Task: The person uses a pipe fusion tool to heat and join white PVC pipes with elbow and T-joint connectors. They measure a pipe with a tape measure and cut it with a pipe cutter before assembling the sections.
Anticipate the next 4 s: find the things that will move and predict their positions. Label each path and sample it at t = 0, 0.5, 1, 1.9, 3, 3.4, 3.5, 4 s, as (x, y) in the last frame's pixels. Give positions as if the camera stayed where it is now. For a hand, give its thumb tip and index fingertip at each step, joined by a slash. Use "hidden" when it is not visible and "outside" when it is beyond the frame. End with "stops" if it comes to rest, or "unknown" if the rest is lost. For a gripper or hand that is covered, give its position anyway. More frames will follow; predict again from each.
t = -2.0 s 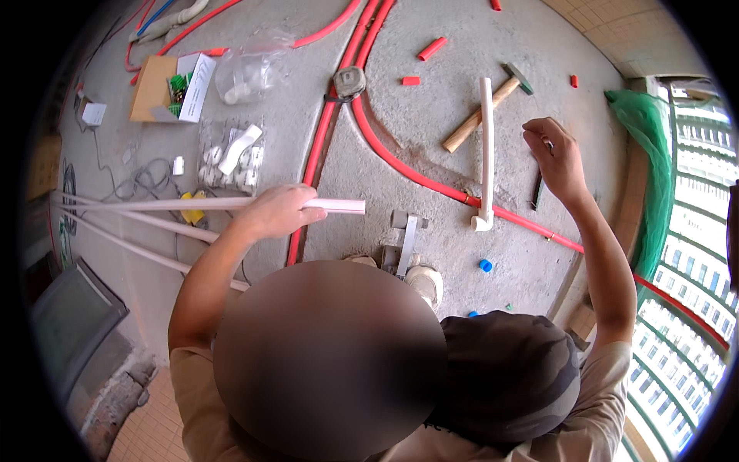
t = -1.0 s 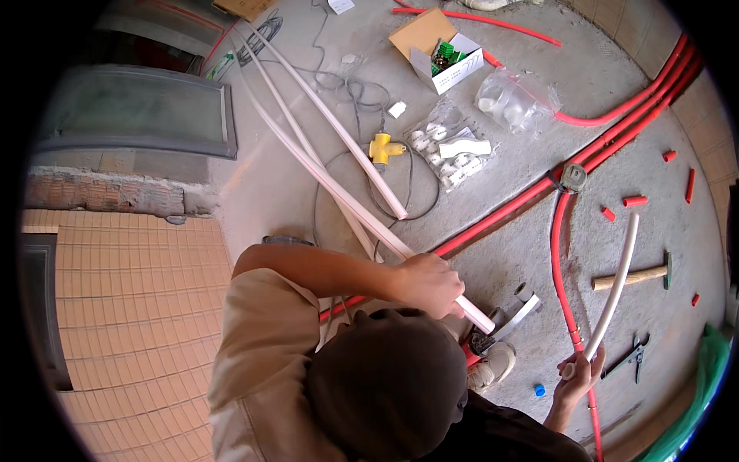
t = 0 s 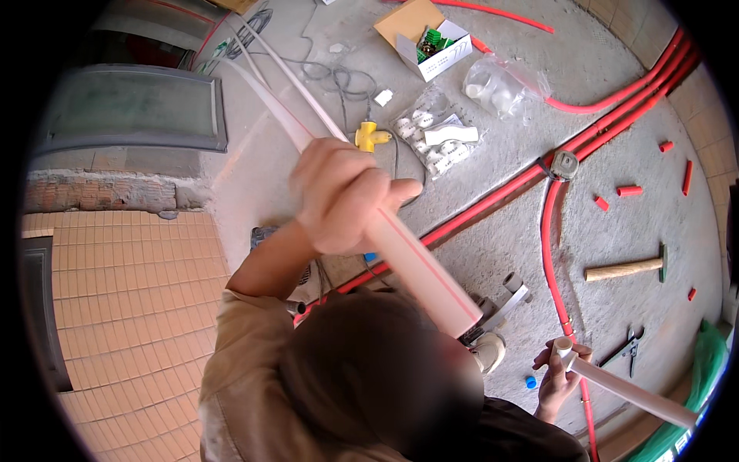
long white pipe with red stripe: (318, 156) (342, 150) (361, 153) (383, 174) (346, 159) (335, 155) (364, 169) (377, 207)
short white pipe with elbow fitting: (624, 389) (628, 370) (635, 394) (618, 383) (621, 374) (619, 375) (619, 380) (586, 377)
left hand: (418, 191)/(392, 173) (439, 229)/(441, 197) (431, 205)/(438, 196) (450, 247)/(451, 226) (444, 241)/(410, 217) (434, 230)/(395, 207) (433, 251)/(412, 224) (441, 290)/(432, 268)
right hand: (556, 355)/(569, 343) (552, 345)/(563, 340) (565, 347)/(580, 334) (542, 351)/(550, 333) (544, 348)/(552, 329) (541, 349)/(548, 332) (533, 352)/(543, 335) (496, 352)/(505, 335)

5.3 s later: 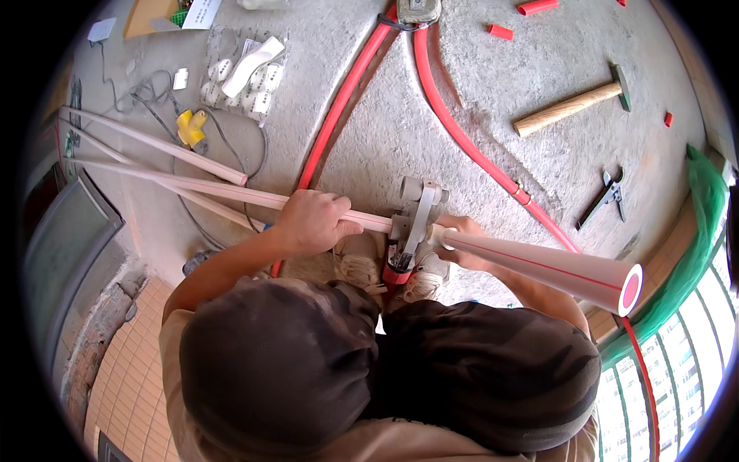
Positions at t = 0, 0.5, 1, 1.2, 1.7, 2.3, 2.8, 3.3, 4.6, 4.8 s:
long white pipe with red stripe: (237, 193) (236, 191) (240, 197) (240, 195) (241, 202) (237, 202) (241, 206) (236, 208) (238, 197) (240, 195)
short white pipe with elbow fitting: (537, 263) (544, 285) (560, 292) (566, 288) (569, 314) (577, 283) (575, 285) (560, 283) (541, 256) (542, 252)
left hand: (360, 229)/(335, 216) (361, 233)/(338, 220) (365, 239)/(342, 226) (365, 239)/(342, 225) (362, 246)/(340, 232) (363, 248)/(342, 235) (367, 253)/(346, 237) (371, 252)/(347, 238) (371, 242)/(348, 230) (373, 242)/(349, 229)
right hand: (438, 252)/(440, 242) (436, 256)/(437, 246) (441, 259)/(437, 246) (442, 258)/(435, 245) (434, 265)/(434, 255) (431, 261)/(430, 258) (431, 265)/(432, 262) (431, 267)/(426, 259) (427, 265)/(426, 255) (428, 264)/(429, 254)

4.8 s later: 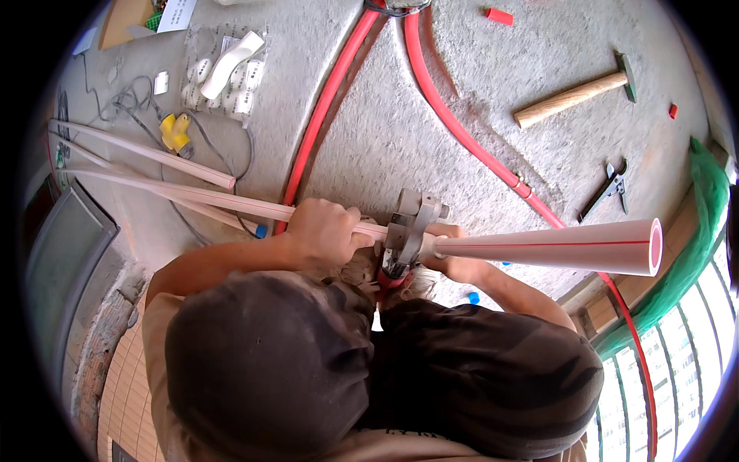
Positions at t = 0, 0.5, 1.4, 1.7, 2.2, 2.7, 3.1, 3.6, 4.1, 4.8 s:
long white pipe with red stripe: (229, 201) (232, 201) (227, 200) (228, 199) (229, 201) (198, 199) (239, 216) (245, 233) (249, 242) (254, 239)
short white pipe with elbow fitting: (543, 247) (549, 253) (541, 227) (544, 222) (546, 232) (540, 234) (535, 182) (627, 328) (615, 358) (622, 386)
left hand: (368, 241)/(343, 228) (370, 243)/(343, 229) (365, 241)/(342, 225) (366, 241)/(342, 227) (363, 242)/(336, 228) (311, 228)/(284, 215) (363, 253)/(343, 233) (391, 273)/(379, 250) (396, 288)/(385, 265) (410, 292)/(385, 276)
right hand: (426, 261)/(427, 250) (428, 262)/(423, 248) (422, 264)/(430, 240) (425, 261)/(432, 240) (426, 262)/(432, 244) (427, 262)/(434, 243) (445, 258)/(451, 239) (481, 291)/(503, 250) (462, 306)/(487, 267) (469, 305)/(496, 279)

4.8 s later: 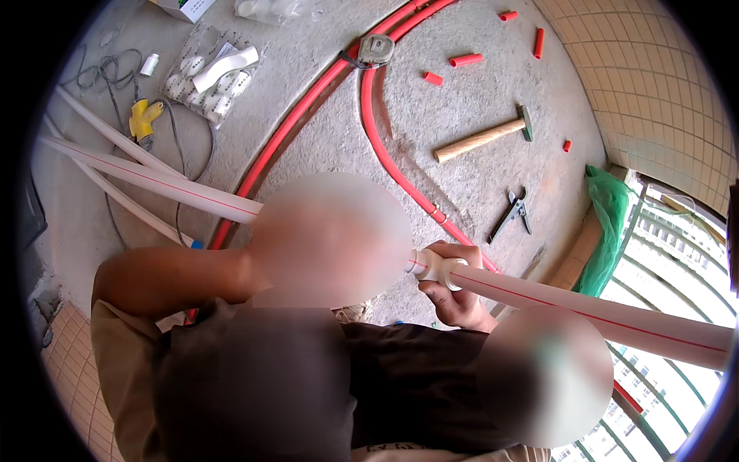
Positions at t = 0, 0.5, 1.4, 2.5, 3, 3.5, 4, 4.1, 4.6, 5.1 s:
long white pipe with red stripe: (229, 206) (229, 205) (214, 206) (283, 253) (285, 246) (279, 236) (288, 215) (293, 212) (300, 177) (309, 195)
short white pipe with elbow fitting: (577, 311) (570, 329) (552, 336) (553, 385) (553, 384) (566, 358) (578, 323) (576, 330) (545, 165) (558, 199)
left hand: (371, 266)/(352, 246) (367, 264)/(360, 242) (357, 275)/(344, 252) (169, 229)/(140, 196) (168, 220)/(144, 192) (186, 222)/(161, 193) (188, 205)/(167, 182) (190, 204)/(166, 184) (228, 156)/(175, 173) (243, 216)/(178, 181)
right hand: (415, 293)/(438, 259) (414, 295)/(438, 254) (404, 297)/(428, 256) (456, 322)/(487, 275) (458, 316)/(486, 268) (457, 305)/(477, 261) (459, 282)/(485, 247) (465, 269)/(496, 240) (535, 214)/(481, 217) (547, 234)/(498, 233)

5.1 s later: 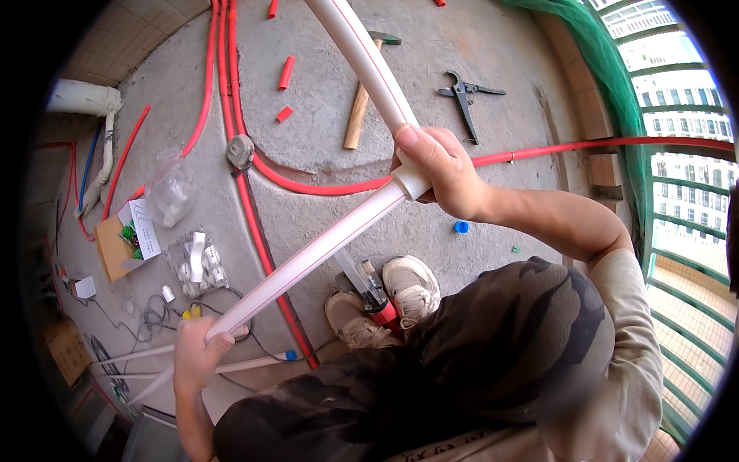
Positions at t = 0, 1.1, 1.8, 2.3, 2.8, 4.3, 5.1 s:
long white pipe with red stripe: (275, 284) (392, 179) (404, 176) (404, 173) (387, 196) (296, 267) (316, 282)
short white pipe with elbow fitting: (381, 83) (634, 132) (610, 61) (619, 72) (653, 140) (475, 50) (627, 131)
left hand: (231, 337)/(214, 341) (359, 246)/(331, 224) (374, 248)/(361, 224) (368, 255)/(357, 230) (347, 269)/(338, 245) (294, 293)/(267, 289) (271, 308)/(264, 306)
right hand: (401, 125)/(392, 168) (555, 60)/(532, 77) (560, 40)/(545, 48) (554, 41)/(541, 53) (547, 57)/(534, 71) (473, 197)/(464, 162) (463, 198)/(465, 162)

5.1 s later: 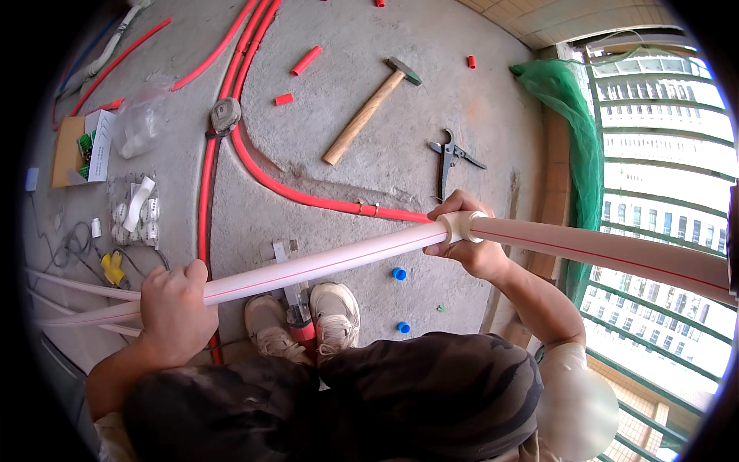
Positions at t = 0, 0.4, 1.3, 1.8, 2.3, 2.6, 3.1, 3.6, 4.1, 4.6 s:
long white pipe with red stripe: (254, 282) (250, 279) (280, 308) (241, 258) (238, 263) (235, 257) (225, 217) (341, 221) (367, 204) (359, 212)
short white pipe with elbow fitting: (589, 247) (565, 326) (567, 335) (529, 155) (533, 171) (503, 151) (468, 102) (594, 244) (584, 194) (574, 191)
left hand: (201, 293)/(195, 288) (220, 273)/(203, 283) (173, 334)/(156, 328) (165, 283)/(156, 286) (165, 289)/(155, 288) (173, 286)/(158, 287) (156, 257)/(146, 254) (267, 285)/(251, 263) (277, 291)/(265, 269) (272, 298)/(266, 279)
right hand: (423, 254)/(437, 223) (433, 270)/(435, 224) (456, 273)/(472, 236) (435, 243)/(438, 221) (433, 250)/(435, 227) (425, 241)/(423, 218) (484, 149)/(430, 151) (568, 176)/(532, 162) (561, 186)/(553, 179) (550, 172)/(539, 176)

